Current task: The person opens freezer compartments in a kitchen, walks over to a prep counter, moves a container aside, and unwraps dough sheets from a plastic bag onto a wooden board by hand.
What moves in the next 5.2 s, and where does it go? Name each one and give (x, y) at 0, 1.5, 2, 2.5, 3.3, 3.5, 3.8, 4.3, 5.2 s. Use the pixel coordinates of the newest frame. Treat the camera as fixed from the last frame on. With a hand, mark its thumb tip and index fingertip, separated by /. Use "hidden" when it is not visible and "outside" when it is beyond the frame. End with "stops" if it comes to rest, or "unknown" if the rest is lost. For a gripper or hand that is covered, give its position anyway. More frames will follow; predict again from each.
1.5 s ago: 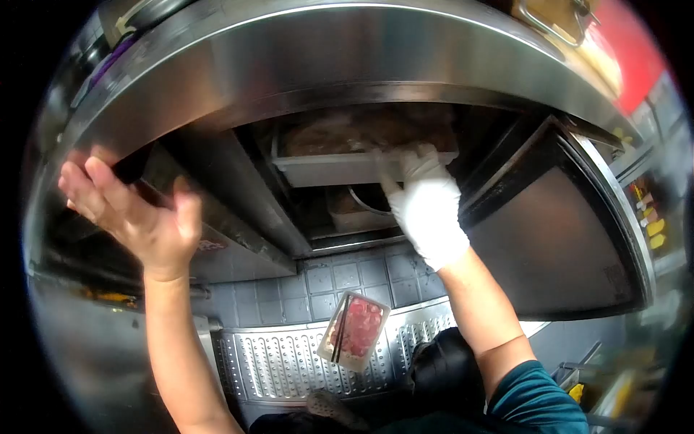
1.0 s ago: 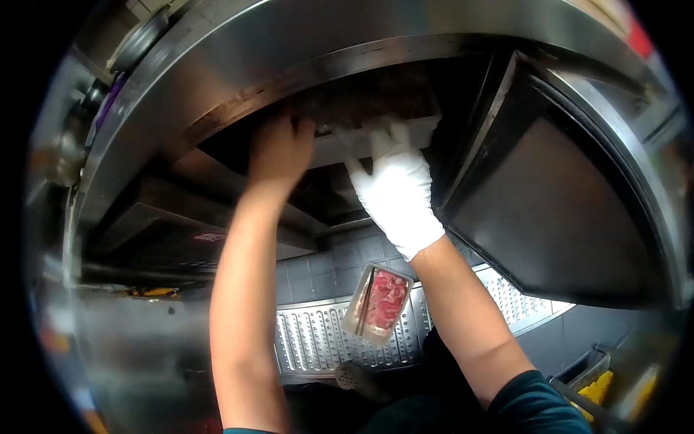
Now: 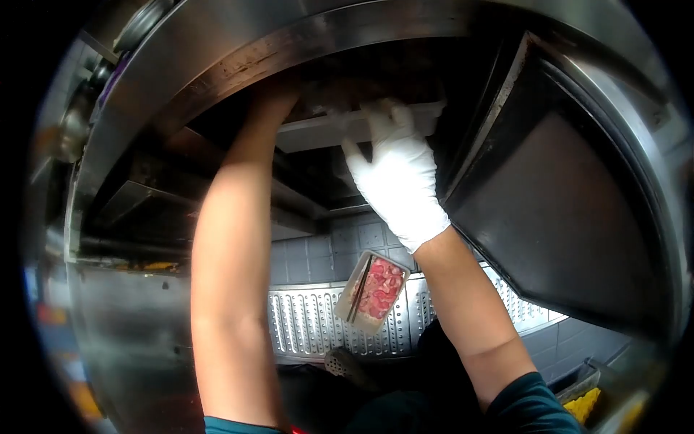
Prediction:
clear container of raw meat with chopsticks: (373, 292) (373, 292) (373, 292) (373, 293) (370, 305) (365, 292) (361, 215) (368, 133) hidden
steel freezer door (right-hinged): (569, 201) (569, 201) (569, 201) (569, 201) (569, 201) (569, 201) (569, 201) (554, 233) (316, 341)
steel freezer door (left-hinged): (163, 217) (163, 217) (163, 217) (163, 217) (163, 217) (163, 217) (163, 217) (163, 217) (203, 219)
left hand: (303, 54)/(287, 45) (157, 171)/(107, 173) (245, 244)/(228, 227) (348, 298)/(347, 296) (336, 322)/(338, 323) (318, 321)/(316, 325) (304, 238)/(312, 242) (320, 145)/(314, 128) (128, 229)/(145, 204)
right hand: (352, 141)/(373, 105) (314, 35)/(323, 23) (345, 243)/(348, 206) (426, 289)/(425, 267) (440, 286)/(441, 263) (443, 290)/(441, 269) (502, 318)/(498, 317) (616, 302)/(633, 291) outside/(487, 384)

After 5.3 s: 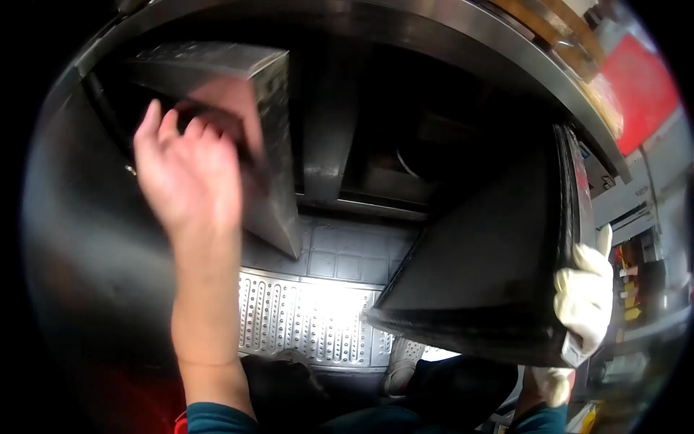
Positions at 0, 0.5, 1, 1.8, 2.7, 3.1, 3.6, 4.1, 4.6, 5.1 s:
steel freezer door (right-hinged): (493, 255) (398, 204) (391, 169) (458, 239) stops
steel freezer door (left-hinged): (233, 136) (87, 277) (92, 262) (113, 238) (538, 137) stops
left hand: (153, 109)/(183, 92) (79, 319)/(51, 310) unknown
right hand: (546, 332)/(568, 247) (349, 128)/(353, 58) (357, 96)/(338, 51) (448, 261)/(428, 221) (442, 356)/(430, 321) (450, 339)/(432, 302) (477, 357)/(441, 335) (561, 432)/(552, 383) (650, 340)/(631, 355) (606, 426)/outside

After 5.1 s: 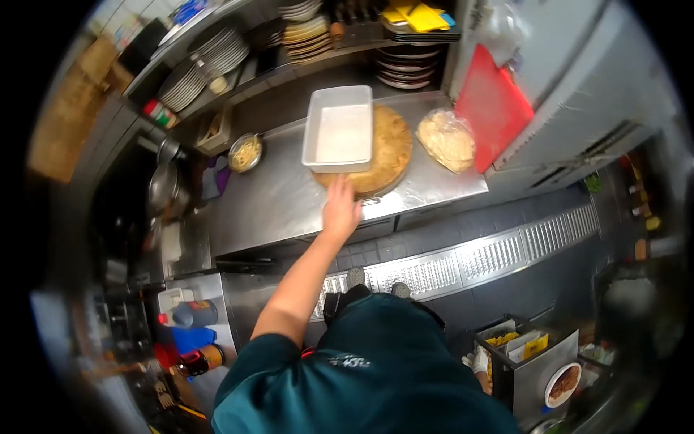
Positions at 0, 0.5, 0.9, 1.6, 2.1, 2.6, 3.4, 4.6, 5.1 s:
empty white plastic container: (339, 129) (339, 129) (339, 129) (339, 129) (339, 129) (339, 129) (339, 129) (230, 197) (241, 217)
left hand: (360, 203)/(351, 182) (327, 199)/(322, 183) (322, 307)/(321, 307) (347, 305)/(348, 309) (349, 309)/(350, 299) (369, 307)/(368, 305) (329, 313)/(335, 313) (233, 232)/(238, 233) (244, 251)/(247, 255)
right hand: (479, 346)/(473, 349) (473, 329)/(469, 332) (467, 300)/(465, 302) (484, 341)/(485, 342) (491, 319)/(485, 325) (487, 318)/(486, 322) (484, 323)/(480, 327) (472, 305)/(468, 314) (441, 259)/(442, 260)

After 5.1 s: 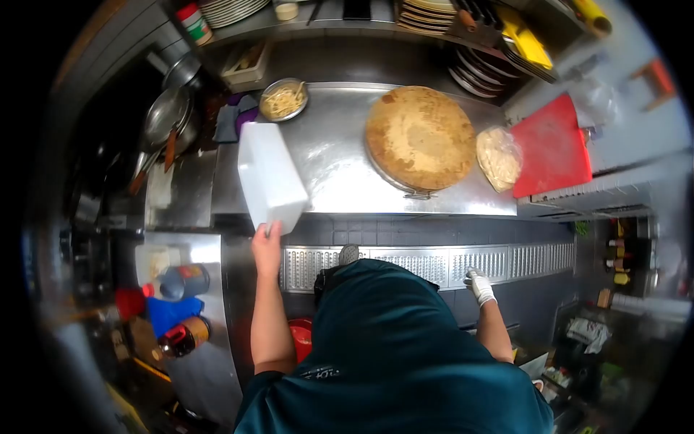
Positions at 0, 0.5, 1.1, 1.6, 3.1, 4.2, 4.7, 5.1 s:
empty white plastic container: (270, 177) (316, 155) (320, 152) (314, 152) stops
clear plastic bag: (499, 157) (499, 157) (499, 157) (493, 154) (433, 141) (438, 139) (434, 141) (441, 139)
stack of pale dough sheets: (498, 159) (498, 159) (498, 159) (491, 156) (449, 134) (466, 123) stops
left hand: (279, 225)/(278, 229) (320, 202)/(315, 201) (361, 197)/(359, 174) (425, 180)/(417, 151) (410, 137)/(402, 119) (427, 115)/(426, 113) (415, 113)/(417, 120) (415, 121)/(420, 123)
right hand: (469, 269)/(467, 269) (444, 340)/(439, 343) (485, 255)/(482, 255) (502, 137)/(514, 141) (605, 135)/(624, 136) (440, 117)/(430, 104) (451, 126)/(445, 126) (461, 127)/(458, 119)

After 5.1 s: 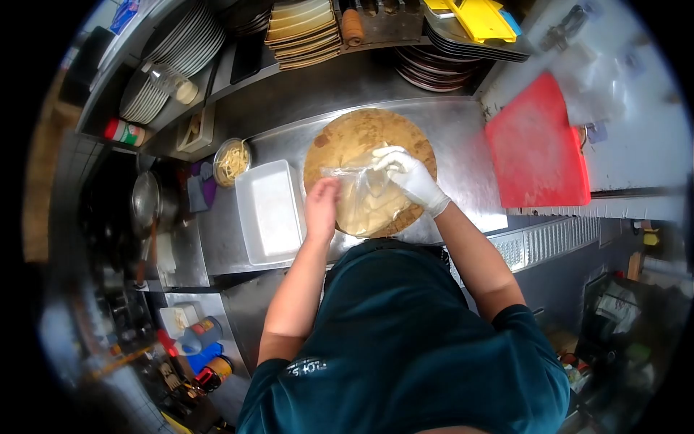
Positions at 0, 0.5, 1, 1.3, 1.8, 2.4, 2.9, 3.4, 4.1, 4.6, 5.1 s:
clear plastic bag: (369, 193) (371, 185) (367, 189) (369, 188) (375, 193) (373, 187) (372, 187) (368, 186) (351, 179) (336, 188) (323, 191)
stack of pale dough sheets: (374, 195) (374, 195) (374, 195) (374, 195) (374, 195) (378, 186) (381, 185) (378, 187) (367, 188) (349, 193) (328, 185)
left hand: (332, 183)/(339, 182) (351, 186)/(350, 175) (307, 193)/(305, 177) (351, 205)/(357, 190) (323, 226)/(321, 219) (390, 221)/(378, 176) (392, 216)/(387, 177) (389, 220)/(384, 174) (377, 206)/(374, 186) (344, 198)/(346, 178) (334, 188)/(334, 175)
right hand: (388, 174)/(378, 170) (373, 195)/(371, 180) (433, 202)/(431, 191) (384, 209)/(377, 194) (438, 202)/(430, 194) (441, 171)/(441, 150) (421, 188)/(424, 181) (417, 187)/(412, 186) (386, 183)/(384, 183) (338, 179)/(330, 173) (333, 253)/(327, 210)

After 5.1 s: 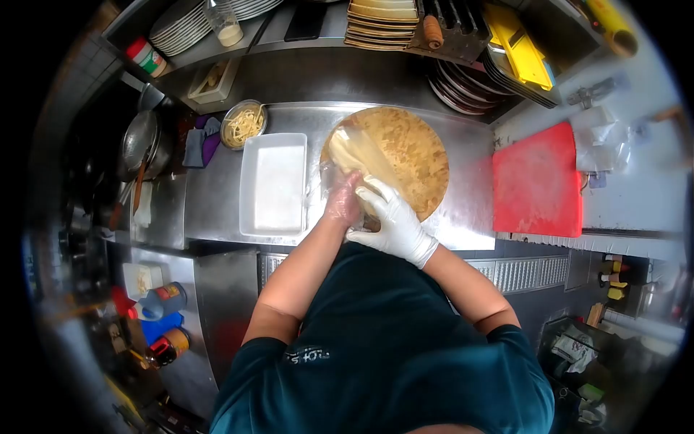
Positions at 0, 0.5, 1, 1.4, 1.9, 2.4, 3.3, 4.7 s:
clear plastic bag: (349, 171) (360, 163) (359, 164) (365, 163) (360, 162) (369, 162) (402, 170) (474, 218)
stack of pale dough sheets: (359, 166) (377, 156) (376, 157) (381, 156) (384, 150) (380, 151) (390, 184) (408, 122)
left hand: (362, 171)/(361, 160) (398, 162)/(382, 145) (402, 163)/(378, 153) (401, 158)/(393, 165) (398, 158)/(373, 156) (383, 161)/(362, 148) (383, 181)/(373, 160) (399, 141)/(411, 112)
right hand: (356, 232)/(364, 188) (380, 191)/(394, 186) (390, 184)/(398, 193) (382, 206)/(388, 199) (386, 202)/(388, 201) (411, 193)/(406, 190) (449, 159)/(449, 159) (508, 236)/(507, 233)

